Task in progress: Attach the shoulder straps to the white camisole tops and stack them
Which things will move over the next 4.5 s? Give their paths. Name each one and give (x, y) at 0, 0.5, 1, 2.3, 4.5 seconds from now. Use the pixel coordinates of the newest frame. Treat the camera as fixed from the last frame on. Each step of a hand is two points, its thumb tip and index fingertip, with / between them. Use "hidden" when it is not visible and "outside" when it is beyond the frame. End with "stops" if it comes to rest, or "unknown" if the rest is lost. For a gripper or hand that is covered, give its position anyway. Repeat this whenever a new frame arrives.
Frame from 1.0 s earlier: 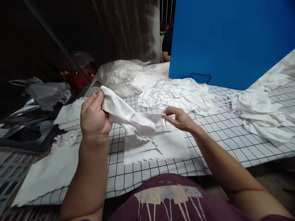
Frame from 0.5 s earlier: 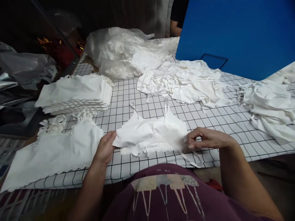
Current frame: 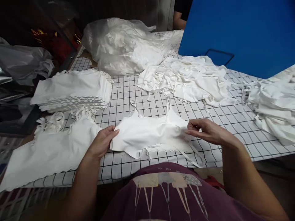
white camisole top: (150, 136) (149, 138) (148, 148) (143, 153) (157, 104)
right hand: (184, 131)/(193, 134) (184, 131)/(193, 134) (172, 136)/(174, 133) (174, 160)/(176, 160) unknown

